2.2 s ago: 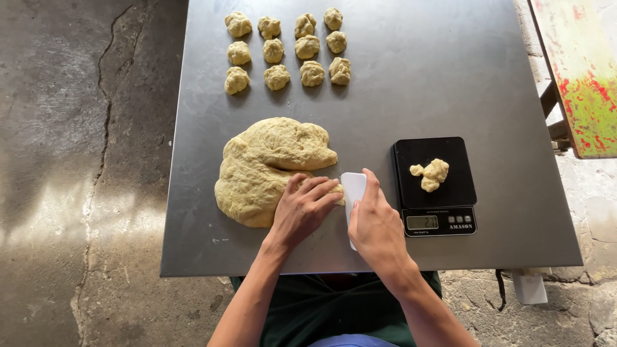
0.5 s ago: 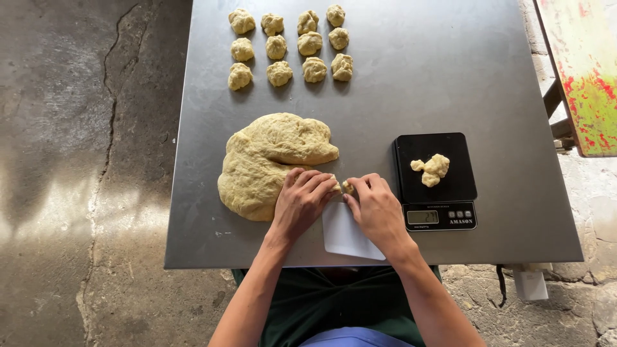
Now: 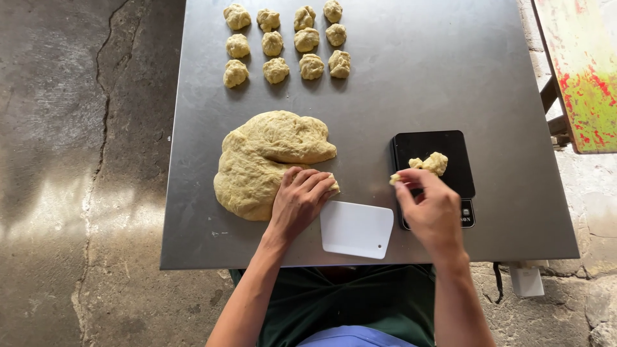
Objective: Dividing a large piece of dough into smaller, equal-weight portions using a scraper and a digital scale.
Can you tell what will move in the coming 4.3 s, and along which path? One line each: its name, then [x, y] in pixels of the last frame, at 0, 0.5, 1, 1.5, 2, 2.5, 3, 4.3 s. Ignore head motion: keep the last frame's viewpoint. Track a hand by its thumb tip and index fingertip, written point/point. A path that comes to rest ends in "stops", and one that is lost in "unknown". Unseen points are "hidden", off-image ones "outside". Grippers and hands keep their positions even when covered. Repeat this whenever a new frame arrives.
tiny dough scrap: [394, 179] [411, 175] stops
left hand: [332, 190]/[334, 182] [332, 191]/[335, 182] [334, 190]/[334, 182] [334, 190]/[334, 182] [334, 190]/[335, 183] [317, 190]/[329, 175] [322, 197]/[327, 178] [341, 186]/[347, 174]
right hand: [398, 184]/[398, 176] [425, 176]/[428, 170] [327, 231]/[325, 221] [328, 230]/[325, 223] [329, 230]/[326, 223] [329, 229]/[325, 225] stops

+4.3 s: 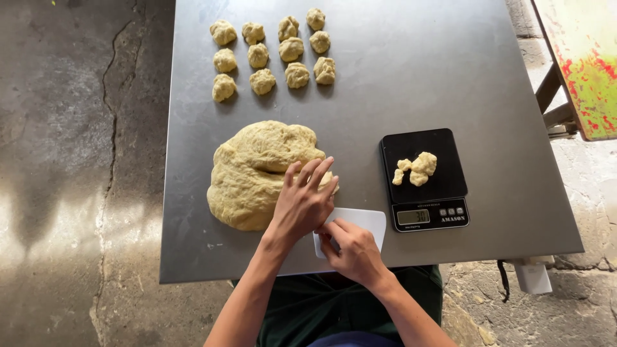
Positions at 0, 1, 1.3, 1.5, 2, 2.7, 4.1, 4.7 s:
lumpy dough portion: [421, 169] [419, 170] [415, 171] [417, 172] [398, 199] [353, 228] [337, 217] [283, 200]
left hand: [330, 192]/[335, 180] [292, 239]/[298, 226] [290, 241]/[298, 228] [291, 241]/[297, 229] [355, 247]/[349, 217] [355, 232]/[355, 220] [333, 223]/[339, 204] [291, 206]/[287, 187]
right hand: [322, 236]/[320, 234] [397, 180]/[426, 148] [404, 175]/[407, 164] [416, 176]/[413, 168] [419, 199]/[413, 187] [361, 238]/[364, 200] [348, 230]/[346, 217] [357, 234]/[348, 218]

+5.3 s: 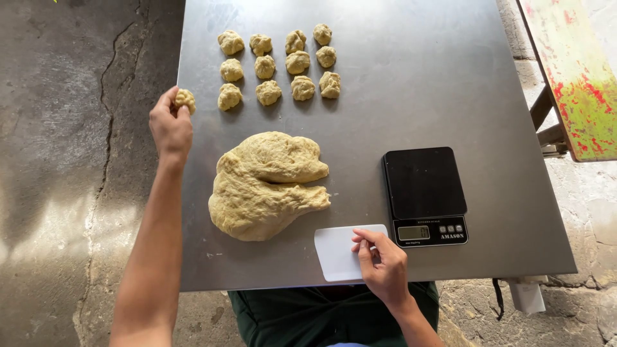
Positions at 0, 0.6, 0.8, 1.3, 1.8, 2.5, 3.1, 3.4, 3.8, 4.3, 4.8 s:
white plastic dough scraper: [349, 253] [349, 253] [349, 253] [349, 253] [349, 253] [349, 253] [349, 253] [355, 254] [348, 270] [387, 260] [383, 252]
lumpy dough portion: [183, 100] [191, 38] [199, 32] [202, 40] [207, 46] stops
left hand: [182, 105]/[175, 86] [192, 39]/[187, 28] [198, 37]/[195, 25] [194, 52]/[204, 39] [194, 58]/[202, 43] [266, 173]/[273, 160] [322, 214]/[328, 205] [326, 224]/[326, 203] [324, 216]/[322, 211] [327, 216]/[333, 209] [336, 232]/[334, 206]
right hand: [364, 242]/[354, 233] [367, 243]/[358, 236] [366, 241]/[358, 234] [366, 238]/[358, 231] [366, 239]/[358, 231] [369, 241]/[359, 232] [366, 254]/[356, 246] [350, 268]/[348, 245] [376, 286]/[344, 270] [393, 268]/[387, 261] [389, 257]/[387, 257]

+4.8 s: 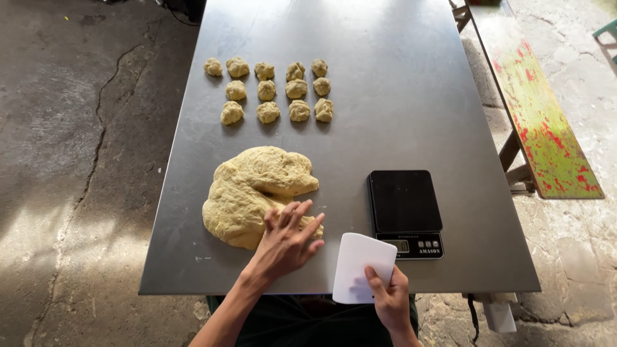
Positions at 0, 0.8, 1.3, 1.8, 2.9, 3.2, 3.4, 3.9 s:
white plastic dough scraper: [363, 269] [361, 261] [361, 258] [345, 236] [316, 227] [314, 215] [311, 207] [311, 220]
left hand: [320, 242]/[320, 217] [314, 224]/[319, 218] [317, 226]/[327, 207] [306, 230]/[311, 223] [306, 230]/[307, 226] [304, 238]/[306, 228] [306, 238]/[303, 230] [305, 230]/[307, 227]
right hand: [369, 270]/[367, 272] [376, 263]/[364, 253] [376, 262]/[363, 255] [353, 229]/[349, 239] [318, 235]/[324, 182] [313, 229]/[311, 190] [312, 217]/[308, 183] [311, 234]/[306, 203]

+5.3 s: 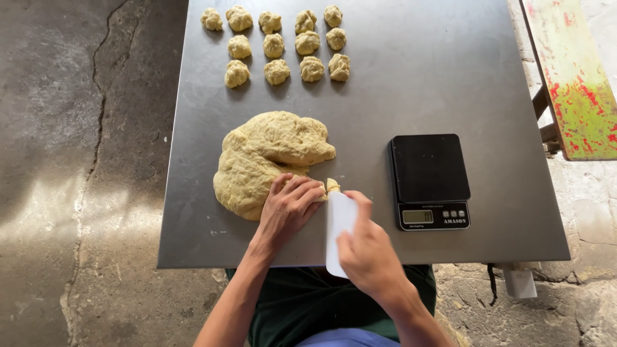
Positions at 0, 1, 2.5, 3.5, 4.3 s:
white plastic dough scraper: [340, 233] [351, 227] stops
small cut dough chunk: [333, 186] [332, 191] [427, 164] stops
left hand: [322, 196]/[320, 194] [320, 199]/[324, 190] [318, 200]/[324, 191] [323, 199]/[334, 185] [313, 212]/[315, 173]
right hand: [349, 235]/[346, 196] [334, 208]/[335, 182] [439, 165]/[441, 159] [336, 214]/[331, 210] [338, 217]/[333, 213]

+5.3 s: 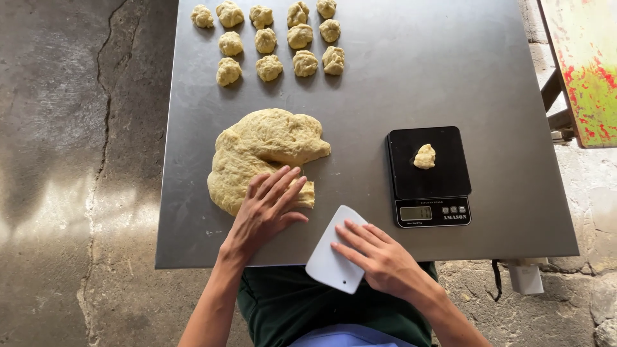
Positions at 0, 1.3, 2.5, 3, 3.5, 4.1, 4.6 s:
white plastic dough scraper: [338, 250] [298, 160] [378, 202] [393, 268] [379, 275] [381, 257] [360, 202]
left hand: [310, 215]/[304, 179] [296, 207]/[292, 181] [302, 206]/[305, 173] [322, 195]/[318, 178] [338, 186]/[340, 174] [317, 190]/[321, 172] [316, 192]/[318, 182]
right hand: [370, 253]/[334, 244] [299, 158]/[303, 146] [376, 199]/[390, 207] [401, 271]/[397, 253] [386, 277]/[383, 263] [389, 260]/[385, 248] [370, 203]/[366, 196]

